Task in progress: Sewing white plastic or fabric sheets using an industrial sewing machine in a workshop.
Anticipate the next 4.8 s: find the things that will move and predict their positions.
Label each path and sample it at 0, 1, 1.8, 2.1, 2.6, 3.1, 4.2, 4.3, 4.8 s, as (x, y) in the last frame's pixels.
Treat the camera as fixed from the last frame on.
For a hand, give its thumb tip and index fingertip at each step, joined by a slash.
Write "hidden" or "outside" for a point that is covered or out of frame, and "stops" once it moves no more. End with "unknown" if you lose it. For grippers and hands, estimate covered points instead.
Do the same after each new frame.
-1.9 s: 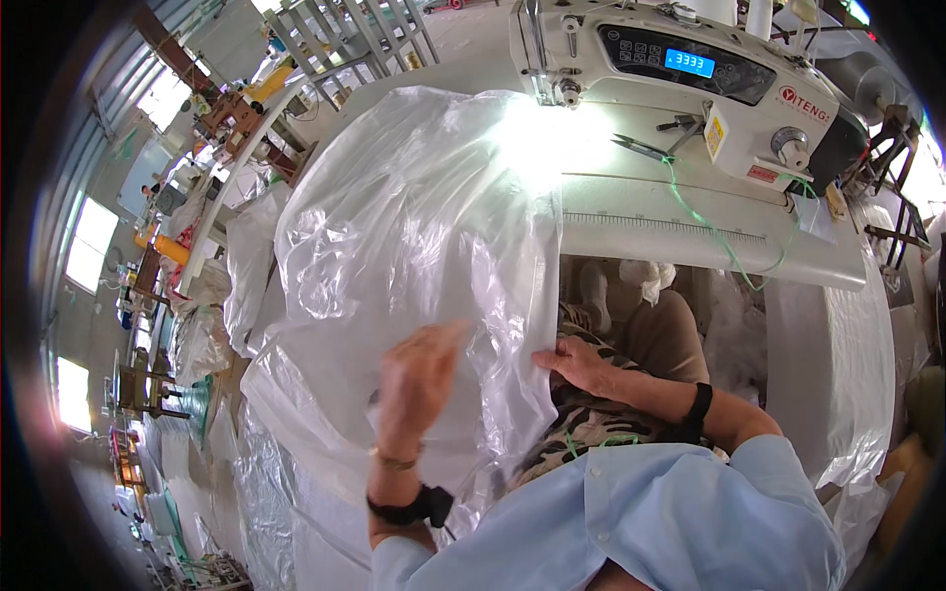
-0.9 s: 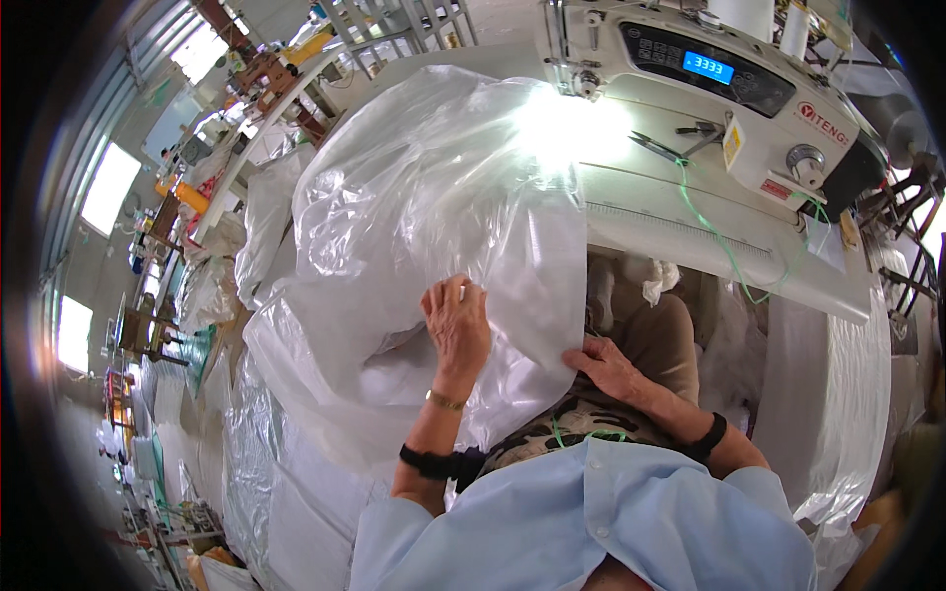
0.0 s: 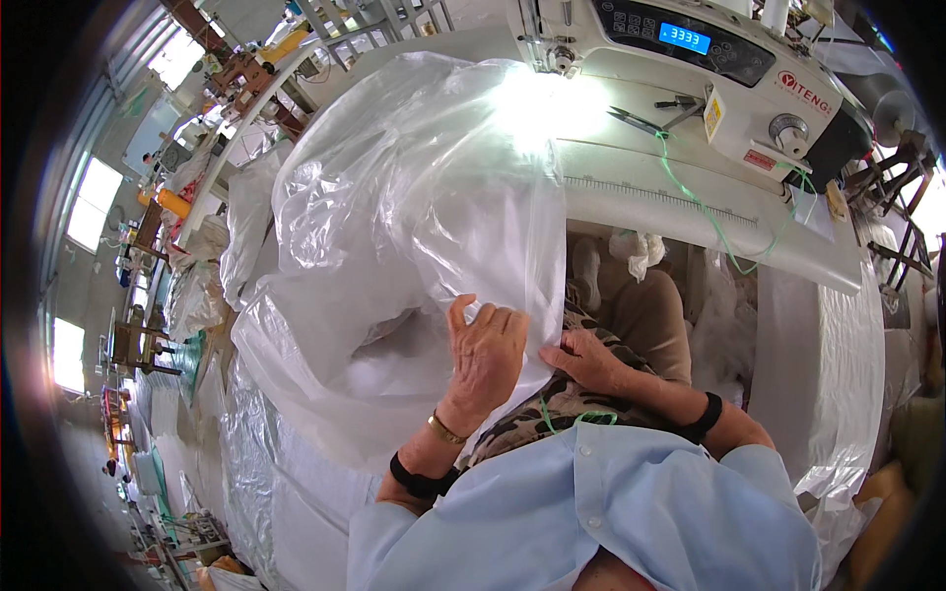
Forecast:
translucent white plastic sheet: (414, 244) (384, 261) (397, 236) (407, 217) (398, 180) (390, 176) (413, 228) (408, 234) (411, 238)
left hand: (525, 325)/(520, 320) (543, 320)/(531, 307) (542, 316)/(542, 287) (532, 295)/(539, 272) (526, 200)/(527, 193) (552, 165)/(528, 127) (585, 406)/(589, 388) (591, 403)/(594, 386) (610, 391)/(619, 380)
right hand: (541, 353)/(550, 362) (540, 366)/(546, 363) (551, 170)/(553, 148) (541, 159)/(550, 141) (542, 163)/(546, 140) (557, 152)/(548, 132) (579, 295)/(591, 263) (563, 303)/(587, 264) (579, 272)/(615, 237)

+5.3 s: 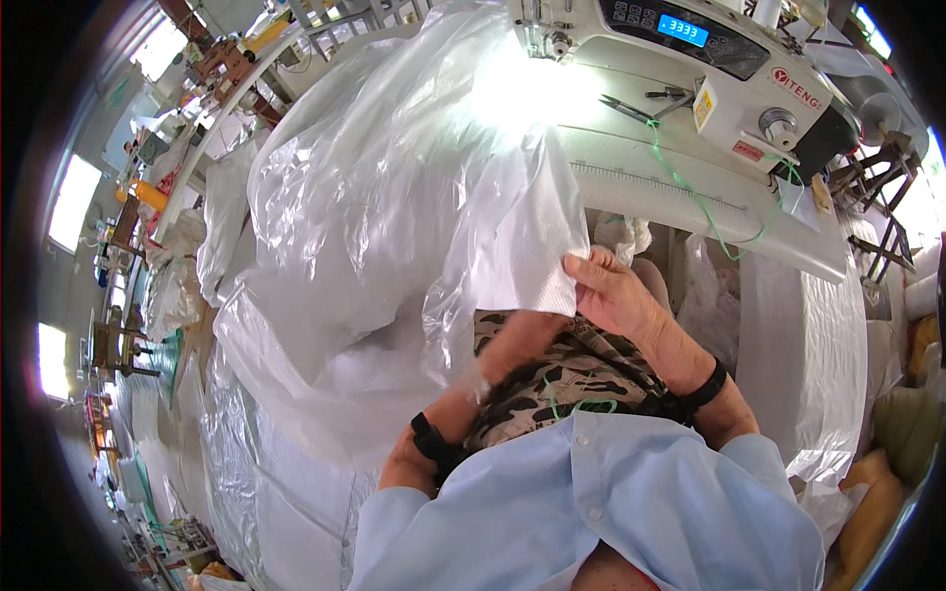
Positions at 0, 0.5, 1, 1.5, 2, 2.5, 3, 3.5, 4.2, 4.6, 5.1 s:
translucent white plastic sheet: (395, 219) (381, 215) (384, 233) (394, 235) (385, 238) (388, 239) (386, 240) (384, 244) (376, 250) (382, 243) (391, 244)
left hand: (569, 319)/(570, 301) (370, 276)/(358, 261) (475, 370)/(481, 366) (447, 274)/(459, 265) (449, 275)/(463, 269) (460, 280)/(472, 273) (452, 290)/(460, 280) (456, 311)/(464, 289) (464, 303)/(457, 296) (455, 291)/(451, 282) (487, 315)/(494, 303)
right hand: (578, 258)/(553, 270) (506, 297)/(499, 309) (526, 303)/(526, 300) (553, 297)/(560, 293) (485, 311)/(478, 312) (479, 309)/(475, 309) (489, 337)/(483, 326) (495, 356)/(477, 324) (508, 317)/(510, 288) (495, 306)/(492, 302) (535, 241)/(532, 235)

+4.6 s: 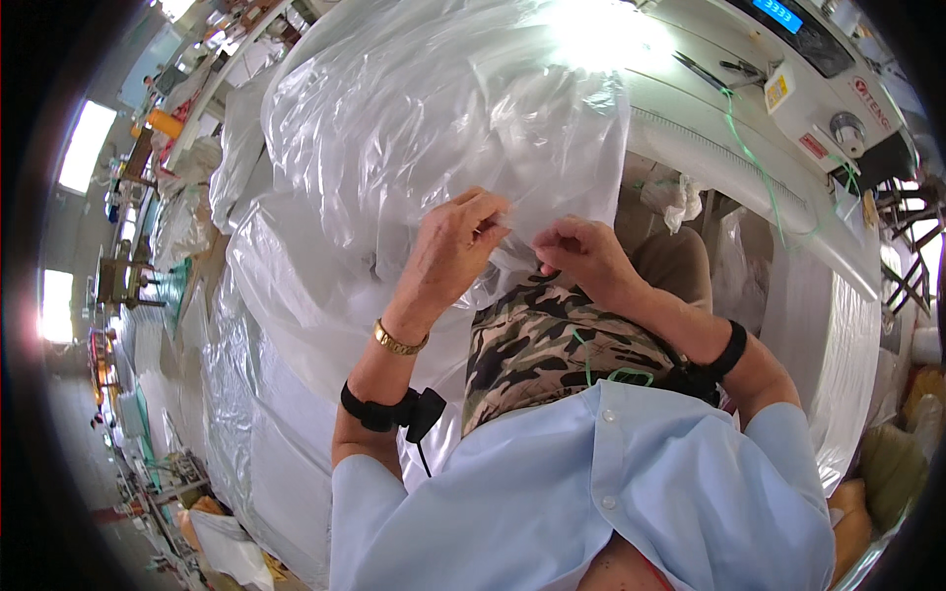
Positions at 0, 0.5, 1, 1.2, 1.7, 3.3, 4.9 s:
translucent white plastic sheet: (424, 165) (435, 167) (450, 150) (457, 142) (444, 148) (458, 159) (439, 173)
left hand: (503, 227)/(500, 217) (532, 258)/(543, 247) (527, 248)/(545, 229) (540, 252)/(555, 235) (550, 259)/(556, 248) (579, 302)/(576, 287) (582, 263)/(591, 252)
right hand: (543, 249)/(538, 245) (597, 186)/(595, 179) (535, 272)/(521, 276) (529, 245)/(515, 242) (593, 269)/(594, 256) (590, 262)/(575, 283) (594, 262)/(614, 268)

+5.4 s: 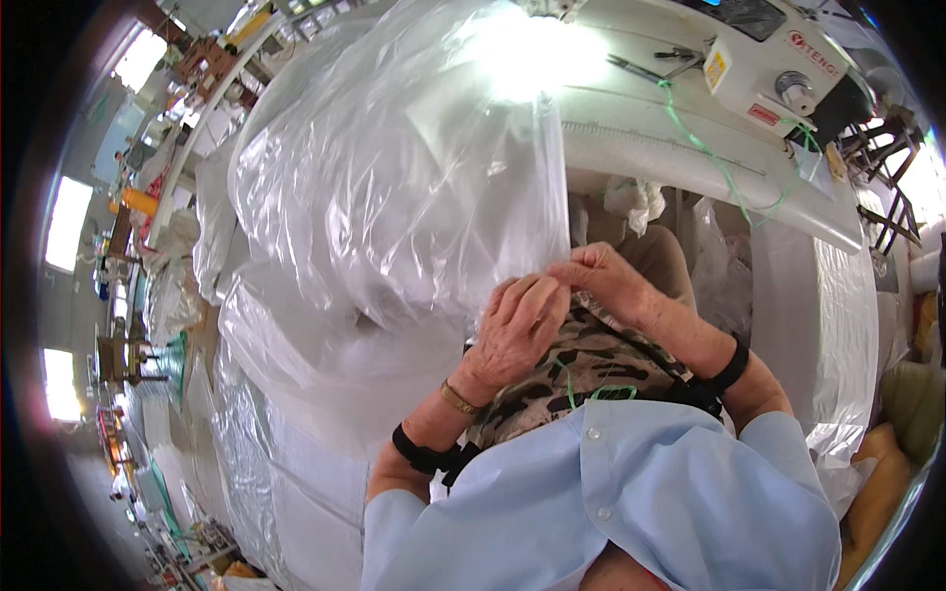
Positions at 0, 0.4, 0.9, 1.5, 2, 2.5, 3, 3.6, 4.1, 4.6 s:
translucent white plastic sheet: (392, 210) (388, 186) (376, 165) (360, 148) (360, 148) (366, 141) (368, 149) (362, 152) (366, 116) (366, 113)
left hand: (557, 323)/(571, 296) (542, 312)/(553, 299) (518, 294)/(529, 288) (520, 173)/(529, 167) (526, 87)/(524, 95) (532, 84)/(531, 84) (538, 80)/(520, 82) (526, 85)/(522, 81) (516, 96)/(517, 94) (505, 87)/(505, 89)
right hand: (549, 267)/(554, 292) (550, 193)/(573, 189) (532, 114)/(538, 88) (531, 112)/(537, 81) (555, 100)/(541, 89) (550, 85)/(553, 85) (550, 81)/(554, 76) (552, 85)/(549, 81) (553, 93)/(548, 90) (552, 98)/(552, 94)

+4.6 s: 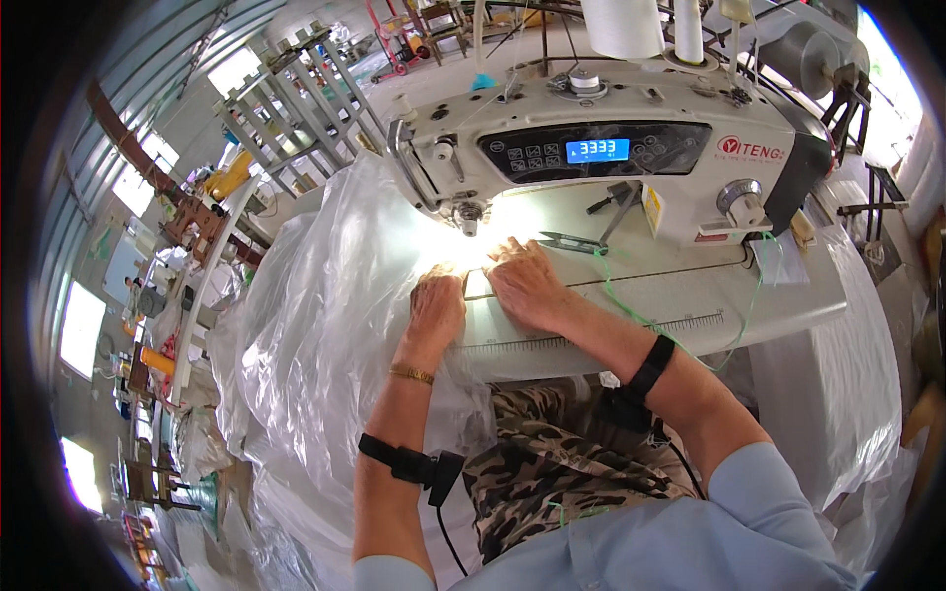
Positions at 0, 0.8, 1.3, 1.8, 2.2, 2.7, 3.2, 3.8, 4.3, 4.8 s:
translucent white plastic sheet: (337, 340) (338, 340) (349, 336) (339, 344) (357, 352) (359, 357) (348, 355) (328, 414) (352, 401) (369, 416)
left hand: (454, 285)/(456, 284) (456, 278)/(453, 282) (458, 276)/(456, 281) (459, 272)/(461, 266) (315, 321)/(302, 295) (321, 353)/(294, 348) (235, 406)/(221, 403) (327, 374)/(329, 345) (340, 339)/(335, 325) (335, 366)/(323, 348)
right hand: (500, 286)/(500, 279) (496, 272)/(504, 276) (497, 267)/(505, 274) (502, 270)/(506, 259) (501, 269)/(499, 246) (505, 273)/(508, 246) (524, 404)/(510, 384) (437, 495)/(427, 498) (425, 419)/(424, 406) (478, 470)/(476, 479)

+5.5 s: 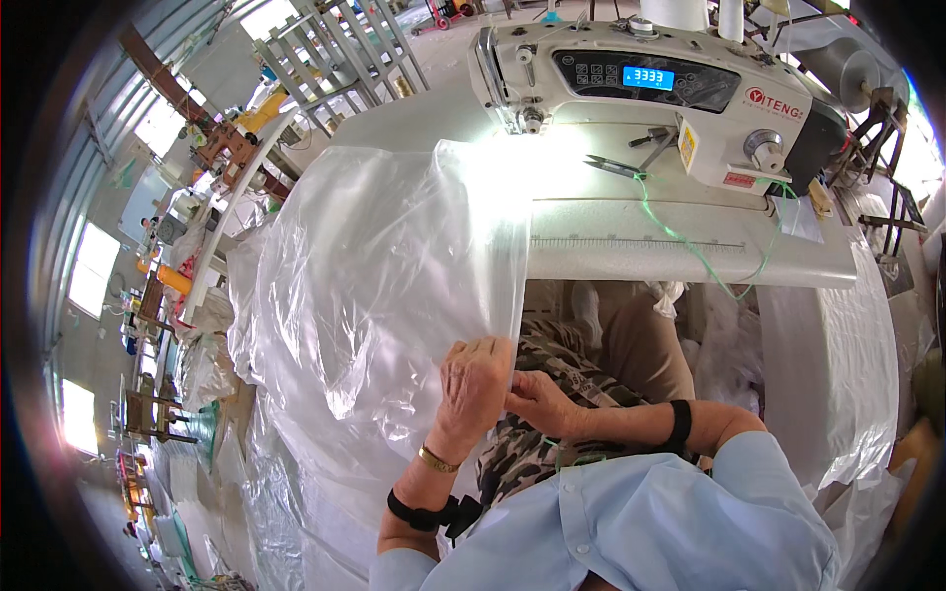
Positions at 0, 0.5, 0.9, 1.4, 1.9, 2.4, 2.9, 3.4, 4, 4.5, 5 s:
translucent white plastic sheet: (384, 318) (373, 318) (366, 324) (371, 332) (376, 324) (375, 283) (379, 274) (375, 291) (378, 285) (381, 273) (392, 286)
left hand: (503, 358)/(495, 361) (498, 369)/(489, 366) (490, 393)/(494, 367) (497, 414)/(498, 368) (516, 387)/(514, 362) (516, 300)/(516, 290) (519, 216)/(518, 209) (431, 232)/(410, 211) stops
right hand: (496, 398)/(502, 405) (492, 424)/(491, 413) (530, 222)/(520, 215) (525, 199)/(522, 193) (522, 205)/(516, 190) (516, 219)/(513, 185) (529, 211)/(517, 181) (538, 202)/(525, 175) (456, 384)/(439, 385) (453, 303)/(444, 298) (502, 425)/(496, 417)

